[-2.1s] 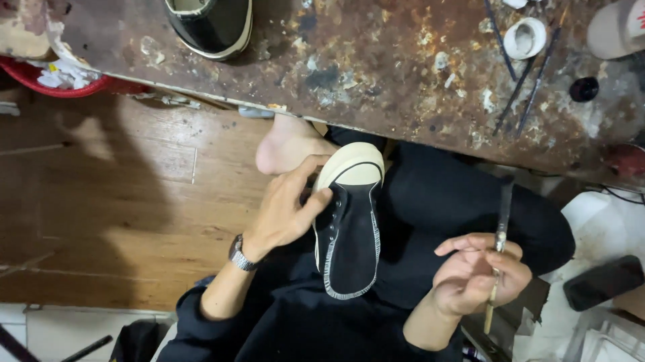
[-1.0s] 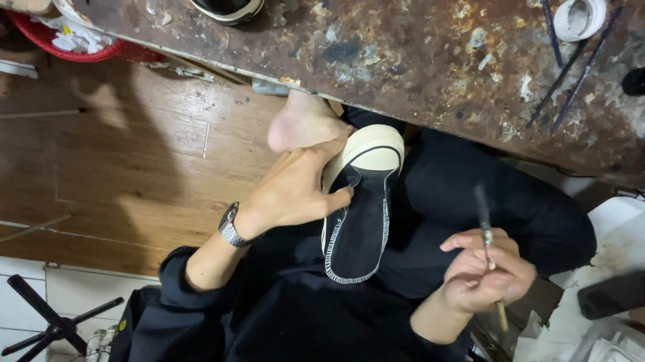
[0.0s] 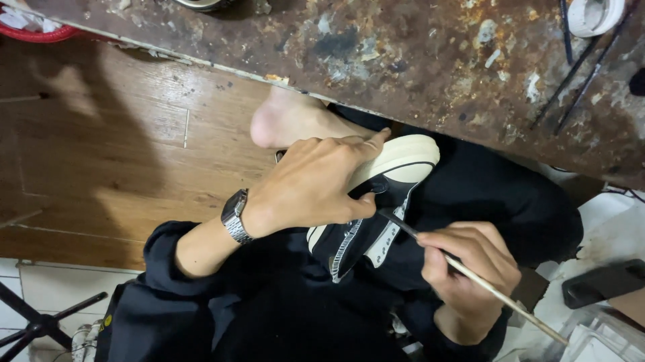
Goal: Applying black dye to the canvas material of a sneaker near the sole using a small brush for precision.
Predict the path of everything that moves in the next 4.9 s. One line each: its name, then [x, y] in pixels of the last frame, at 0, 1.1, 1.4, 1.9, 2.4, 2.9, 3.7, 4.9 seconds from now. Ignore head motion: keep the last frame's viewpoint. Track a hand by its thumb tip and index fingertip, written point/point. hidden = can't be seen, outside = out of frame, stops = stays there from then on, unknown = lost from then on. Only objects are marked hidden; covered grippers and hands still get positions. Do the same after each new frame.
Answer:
black canvas sneaker with cream toe cap: [378, 204] [382, 206] [382, 207] [382, 205] [381, 204] [378, 202] [373, 208] [364, 203]
paintbrush with pale wooden handle: [472, 276] [476, 271] [474, 269] [473, 265] [471, 260] [463, 266] outside [640, 284]
left hand: [361, 203]/[382, 135] [371, 202]/[389, 136] [374, 206]/[383, 154] [374, 208]/[391, 137] [374, 208]/[390, 138] [364, 198]/[368, 165] [357, 202]/[380, 154] [344, 201]/[369, 117]
right hand: [427, 235]/[423, 237] [427, 239]/[420, 237] [430, 237]/[421, 234] [426, 240]/[420, 236] [425, 238]/[418, 235] [419, 232]/[413, 232] outside [626, 262]/[608, 252]

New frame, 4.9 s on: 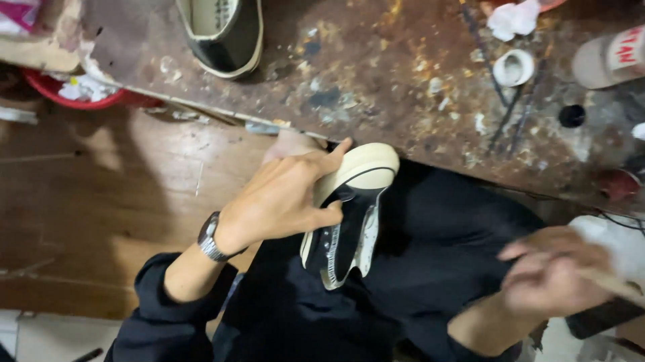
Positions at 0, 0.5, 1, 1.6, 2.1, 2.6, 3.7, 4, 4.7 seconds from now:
paintbrush with pale wooden handle: [584, 271] [442, 279] [430, 284] [431, 274] [431, 269] [428, 275] [416, 273] stops
left hand: [333, 211]/[350, 147] [335, 218]/[342, 177] [336, 217]/[346, 170] [335, 218]/[340, 185] [333, 219]/[339, 185] [333, 217]/[341, 180] [327, 213]/[346, 156] [325, 212]/[346, 157] [327, 211]/[345, 162]
right hand: [569, 253]/[557, 248] [398, 249]/[397, 242] [386, 254]/[385, 245] [390, 245]/[383, 242] [388, 242]/[380, 239] [384, 251]/[382, 241] [381, 256]/[374, 250] [386, 252]/[379, 249] [381, 255]/[372, 253]

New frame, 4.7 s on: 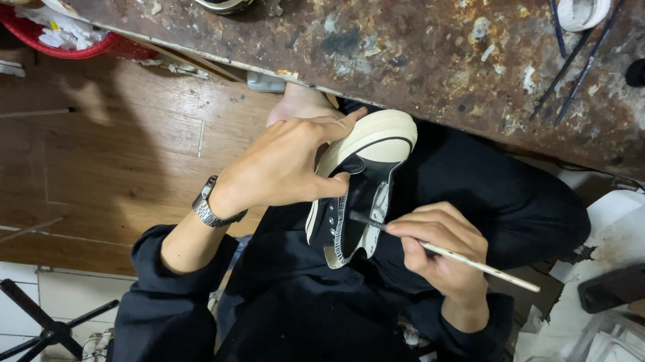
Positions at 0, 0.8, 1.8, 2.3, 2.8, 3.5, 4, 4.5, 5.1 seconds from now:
paintbrush with pale wooden handle: [443, 252] [441, 262] [440, 275] [440, 261] [428, 262] [433, 264] [420, 261] [413, 260] [422, 262]
left hand: [340, 183]/[361, 125] [340, 182]/[348, 151] [343, 177]/[351, 147] [346, 181]/[356, 124] [344, 183]/[353, 130] [347, 183]/[347, 146] [346, 182]/[355, 129] [347, 184]/[359, 124] [345, 180]/[357, 119]
right hand: [401, 235]/[389, 231] [395, 242]/[386, 244] [393, 251]/[384, 257] [397, 229]/[394, 220] [388, 230]/[385, 221] [402, 233]/[400, 214] [384, 226]/[382, 216] [381, 224]/[378, 210] [388, 227]/[385, 212]

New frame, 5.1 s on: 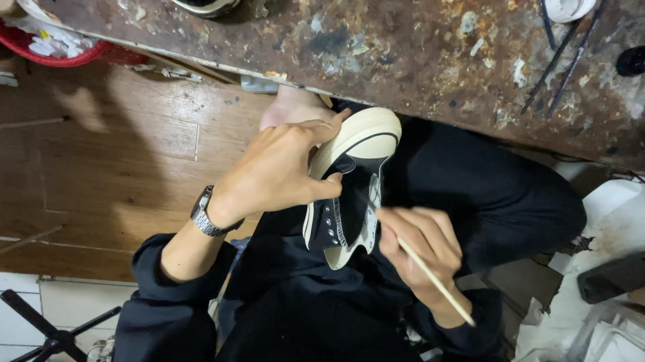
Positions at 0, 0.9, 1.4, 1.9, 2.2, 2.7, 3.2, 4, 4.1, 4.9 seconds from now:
black canvas sneaker with cream toe cap: [350, 186] [329, 192] [334, 201] [337, 215] [336, 215] [337, 208] [340, 195] [336, 185] stops
paintbrush with pale wooden handle: [417, 260] [381, 286] [368, 309] [364, 316] [359, 311] [348, 298] [392, 266] [413, 202] [415, 195] [421, 193]
left hand: [338, 181]/[349, 119] [305, 184]/[320, 163] [316, 192]/[307, 183] [327, 198]/[337, 138] [323, 187]/[329, 132] [300, 255]/[310, 258] [311, 249]/[310, 255] [309, 246]/[311, 245] stops
right hand: [382, 226]/[379, 211] [347, 269]/[366, 297] [331, 292]/[360, 312] [334, 298]/[354, 319] [331, 289]/[348, 315] [321, 271]/[339, 294] [379, 310]/[373, 271] [378, 200]/[371, 202] [386, 186]/[375, 189] [379, 182]/[376, 179]

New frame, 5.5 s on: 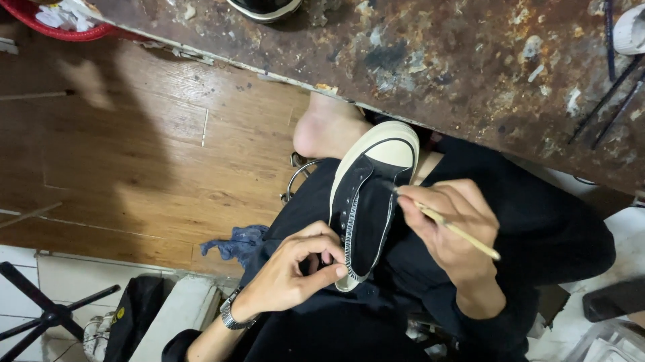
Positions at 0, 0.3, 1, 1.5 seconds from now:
paintbrush with pale wooden handle: [439, 218] [439, 214] [573, 259] [572, 259]
left hand: [347, 270]/[346, 270] [345, 268]/[344, 269] [344, 266]/[343, 266] [338, 261]/[336, 262]
right hand: [399, 196]/[404, 190] [399, 197]/[403, 193] [569, 250]/[549, 236] [571, 252]/[545, 237]

